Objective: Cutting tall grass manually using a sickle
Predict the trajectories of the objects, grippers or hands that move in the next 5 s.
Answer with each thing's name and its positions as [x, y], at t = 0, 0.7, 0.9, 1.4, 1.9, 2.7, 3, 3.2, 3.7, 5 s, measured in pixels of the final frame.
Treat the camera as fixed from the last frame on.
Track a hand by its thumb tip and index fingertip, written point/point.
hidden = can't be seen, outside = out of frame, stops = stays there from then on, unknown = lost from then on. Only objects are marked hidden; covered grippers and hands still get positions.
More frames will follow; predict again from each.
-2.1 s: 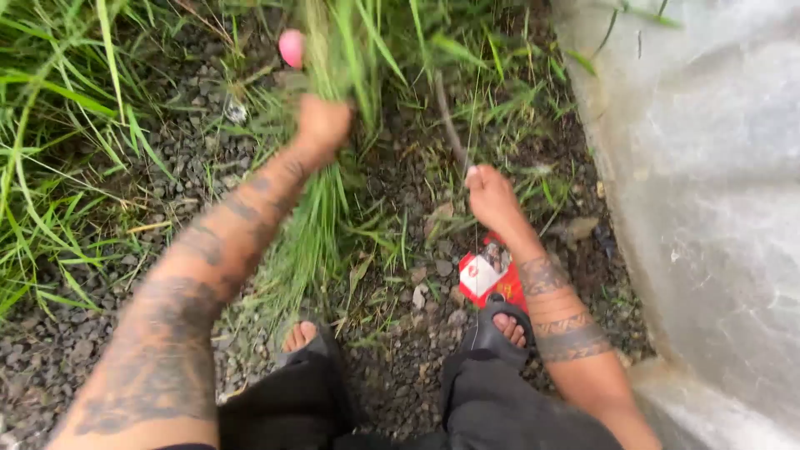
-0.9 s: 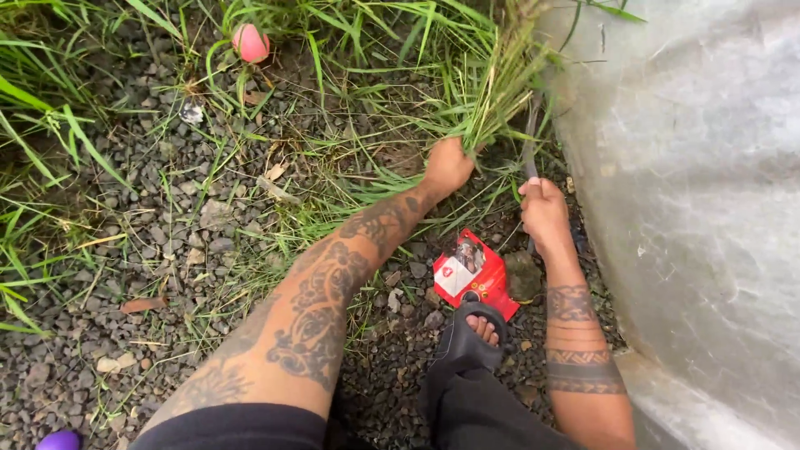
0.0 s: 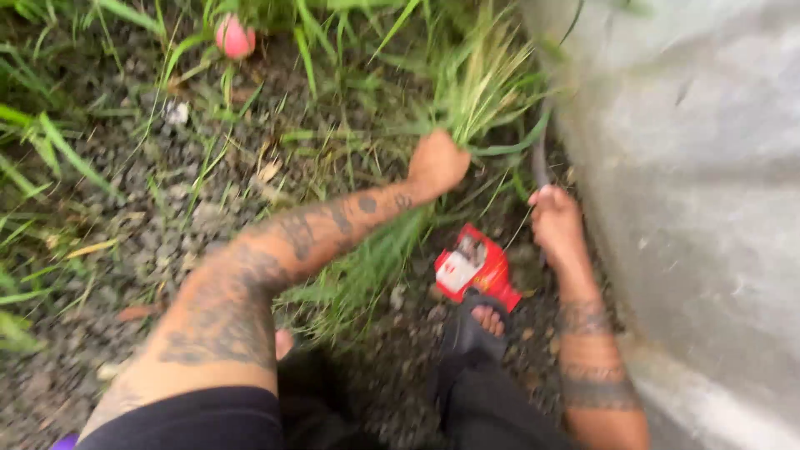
curved metal sickle: [540, 160] [454, 125] [474, 122] [479, 117] [370, 89] [349, 65] [317, 32] [321, 55] hidden hidden
bundle of cut grass: [444, 156] [183, 119] [259, 109] outside [216, 30] [234, 66] [242, 74] [261, 84] [295, 86] [265, 99]
left hand: [463, 161]/[457, 166] [193, 129]/[192, 135] [274, 124]/[270, 128] outside [247, 26]/[242, 45] [265, 36]/[242, 48] [260, 59]/[252, 61] [274, 75]/[273, 85] [305, 84]/[297, 91] [270, 86]/[243, 60]
right hand: [547, 192]/[530, 203] [476, 166]/[459, 174] [489, 166]/[471, 169] [491, 161]/[475, 173] [396, 129]/[389, 138] [369, 95]/[361, 70] [337, 63]/[325, 28] [338, 92]/[326, 50] [336, 92]/[331, 61] [313, 85]/[298, 46]

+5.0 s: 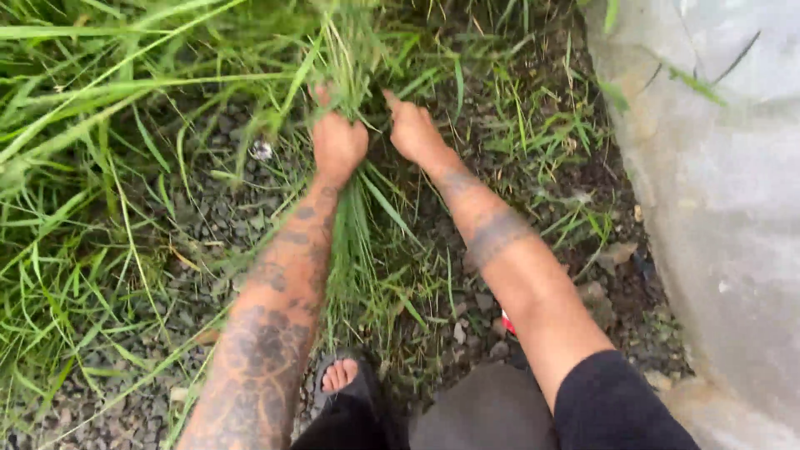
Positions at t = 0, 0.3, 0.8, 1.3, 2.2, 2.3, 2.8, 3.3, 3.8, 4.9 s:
curved metal sickle: hidden [396, 123] [394, 118] outside hidden hidden hidden hidden hidden hidden
bundle of cut grass: [346, 138] [283, 136] [127, 188] outside hidden hidden hidden hidden hidden hidden
left hand: [353, 127]/[329, 103] [299, 115]/[294, 123] [140, 190]/[112, 201] outside unknown
right hand: [395, 127]/[383, 91] [422, 171]/[416, 139] [428, 164]/[417, 142] outside unknown

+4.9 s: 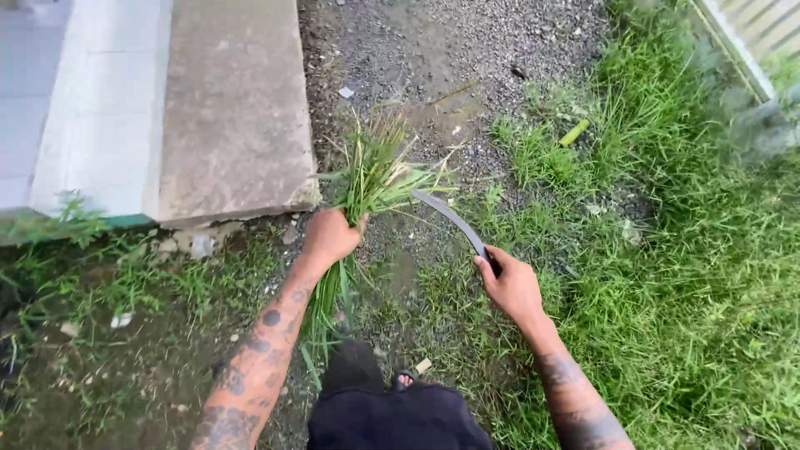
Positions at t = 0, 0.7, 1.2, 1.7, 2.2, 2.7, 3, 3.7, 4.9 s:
curved metal sickle: [460, 225] [462, 64] outside outside outside outside outside outside outside
bundle of cut grass: [354, 206] [399, 33] outside outside outside outside outside outside outside
left hand: [370, 222]/[348, 247] [408, 47]/[389, 63] outside/[431, 1] outside outside outside outside outside outside
right hand: [474, 262]/[478, 252] [470, 90]/[477, 86] outside outside outside outside outside outside outside

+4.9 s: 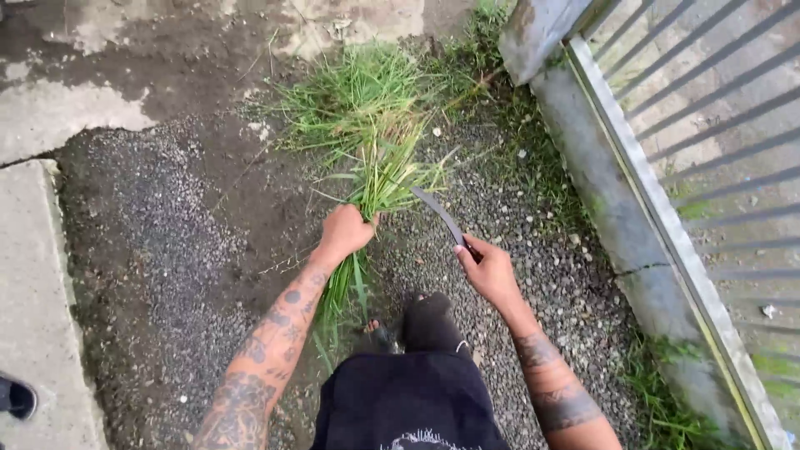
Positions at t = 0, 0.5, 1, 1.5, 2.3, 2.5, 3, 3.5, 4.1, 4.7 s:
curved metal sickle: [446, 220] [428, 92] [409, 63] [393, 98] [432, 53] [457, 37] [476, 53] [468, 77] [480, 157] outside
bundle of cut grass: [369, 206] [371, 101] [362, 90] [362, 104] [358, 101] [358, 101] [358, 101] [358, 101] [358, 101] hidden
left hand: [381, 215]/[363, 240] [386, 102]/[373, 120] [369, 93]/[362, 99] [373, 100]/[365, 97] [386, 52]/[389, 52] [416, 11]/[405, 13] outside [404, 1]/[418, 10] [446, 53]/[478, 53] [649, 352]/[637, 371]
right hand: [456, 251]/[461, 239] [437, 111]/[439, 109] [412, 77]/[414, 73] [394, 110]/[396, 106] [437, 74]/[440, 74] [465, 61]/[469, 61] [501, 80]/[499, 69] [498, 103]/[495, 95] [492, 194]/[502, 192] outside

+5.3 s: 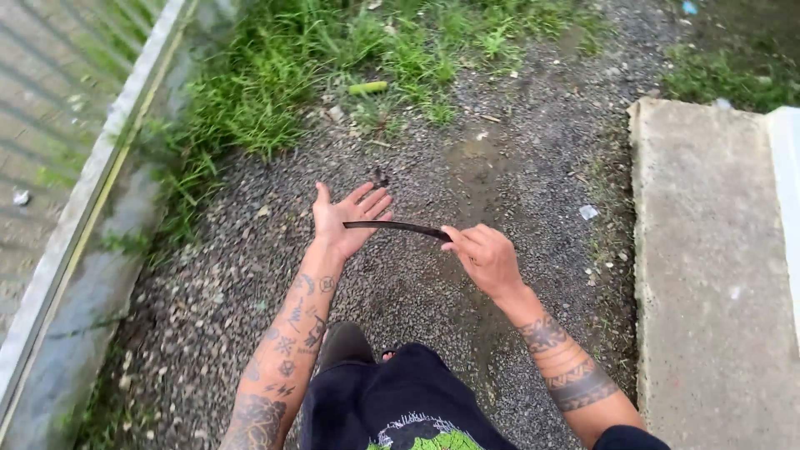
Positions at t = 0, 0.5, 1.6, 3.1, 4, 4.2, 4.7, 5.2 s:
curved metal sickle: [402, 226] [437, 116] outside outside outside outside outside outside
left hand: [312, 185]/[371, 183] [371, 55]/[419, 80] outside outside outside outside outside outside
right hand: [447, 245]/[443, 229] [473, 140]/[475, 129] outside outside outside outside outside outside

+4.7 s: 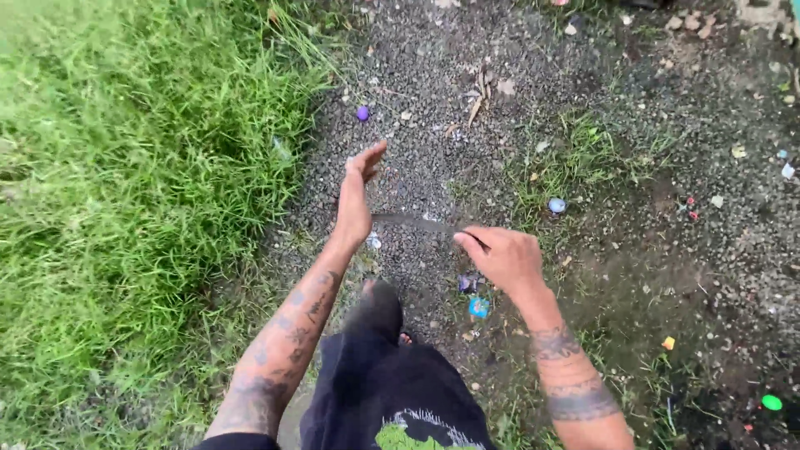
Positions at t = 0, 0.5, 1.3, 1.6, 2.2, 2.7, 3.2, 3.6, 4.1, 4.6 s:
curved metal sickle: [421, 222] [477, 44] outside outside outside outside outside outside outside outside
left hand: [344, 164]/[383, 146] outside outside outside outside outside outside outside outside outside
right hand: [457, 239]/[462, 238] [510, 62]/[519, 58] outside outside outside outside outside outside outside outside

